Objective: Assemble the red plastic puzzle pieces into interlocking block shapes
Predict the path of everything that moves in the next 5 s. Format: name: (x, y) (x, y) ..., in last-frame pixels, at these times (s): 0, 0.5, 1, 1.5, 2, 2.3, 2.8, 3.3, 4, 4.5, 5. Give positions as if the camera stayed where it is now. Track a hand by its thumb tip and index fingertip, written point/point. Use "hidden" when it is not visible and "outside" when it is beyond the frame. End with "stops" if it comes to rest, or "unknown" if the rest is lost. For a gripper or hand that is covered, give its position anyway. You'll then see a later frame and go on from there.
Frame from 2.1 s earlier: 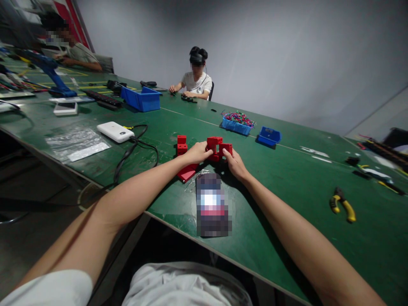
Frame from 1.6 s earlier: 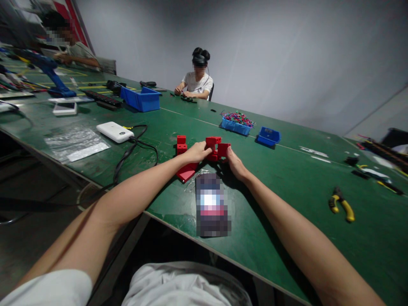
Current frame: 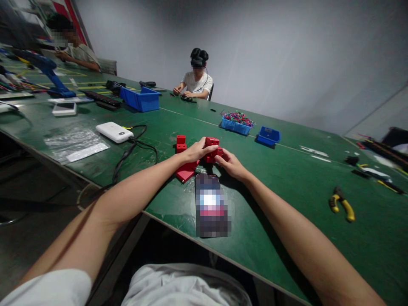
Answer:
flat red puzzle plate: (191, 167) (191, 167) (191, 167) (191, 167) (191, 167) (191, 166) (193, 161) (216, 165) (221, 159) (223, 155) (228, 153)
left hand: (215, 148)/(212, 145) (219, 152)/(214, 145) (222, 154)/(218, 147) (223, 155)/(220, 151) (217, 142)/(211, 152) (210, 156)/(202, 157) (204, 156)/(200, 153) (212, 139)/(211, 146) (220, 153)/(220, 147) (220, 145)/(217, 147) (219, 143)/(215, 148)
right hand: (215, 157)/(210, 151) (213, 158)/(215, 152) (212, 160)/(213, 152) (213, 161)/(213, 149) (212, 159)/(212, 152) (214, 155)/(214, 153) (216, 153)/(213, 152) (218, 155)/(212, 151) (214, 160)/(209, 151) (217, 155)/(216, 148) (230, 147)/(230, 145)

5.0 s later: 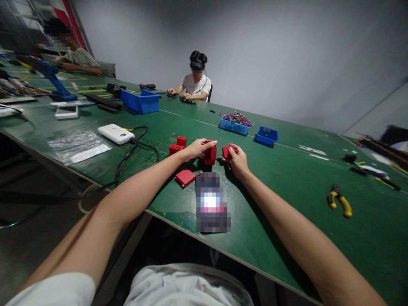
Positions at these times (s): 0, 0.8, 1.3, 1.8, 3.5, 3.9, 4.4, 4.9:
flat red puzzle plate: (227, 152) (226, 151) (225, 151) (226, 151) (225, 149) (227, 146) (219, 148) (220, 148)
right hand: (229, 147)/(229, 145) (221, 151)/(223, 150) (220, 152)/(222, 149) (220, 152)/(222, 148) (219, 151)/(224, 147) (221, 152)/(230, 139) (216, 156)/(222, 138) (218, 154)/(224, 136)

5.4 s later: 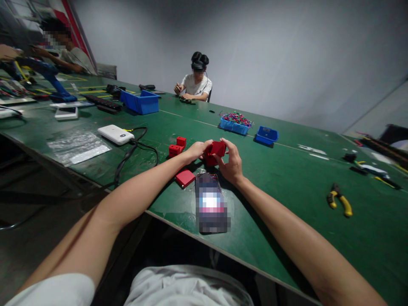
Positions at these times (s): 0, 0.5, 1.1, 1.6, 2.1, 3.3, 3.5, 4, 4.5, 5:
right hand: (216, 155)/(222, 139) (215, 156)/(220, 142) (215, 157)/(219, 145) (215, 156)/(216, 145) (216, 156)/(212, 142) (213, 160)/(214, 141) (212, 160)/(213, 141) (212, 160)/(210, 143) (211, 158)/(216, 140) (211, 160)/(215, 140)

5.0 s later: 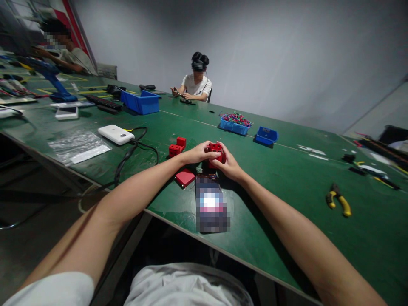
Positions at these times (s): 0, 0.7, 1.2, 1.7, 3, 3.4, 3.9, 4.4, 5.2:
red interlocking block assembly: (215, 154) (215, 153) (215, 153) (214, 152) (219, 149) (247, 145) (305, 162) (309, 168) (309, 168)
flat red puzzle plate: (219, 156) (219, 157) (219, 157) (219, 157) (221, 147) hidden hidden hidden hidden
red stepped puzzle block: (178, 147) (178, 147) (178, 147) (178, 147) (178, 147) (178, 147) (178, 147) (188, 148) (206, 150)
left hand: (219, 155)/(218, 149) (219, 155)/(218, 149) (219, 157)/(217, 148) (218, 153)/(214, 148) (218, 144)/(217, 154) (212, 157)/(209, 155) (204, 145)/(201, 144) (196, 141)/(189, 137) (214, 146)/(205, 141)
right hand: (211, 160)/(215, 140) (211, 161)/(210, 149) (210, 163)/(209, 149) (210, 159)/(209, 150) (219, 154)/(221, 148) (246, 149)/(251, 145) (296, 162)/(309, 165) (299, 158)/(309, 151) (216, 160)/(214, 150)

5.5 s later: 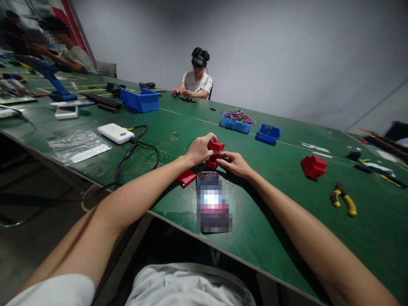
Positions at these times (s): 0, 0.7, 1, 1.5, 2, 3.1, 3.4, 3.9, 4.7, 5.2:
left hand: (220, 152)/(216, 143) (218, 155)/(218, 153) stops

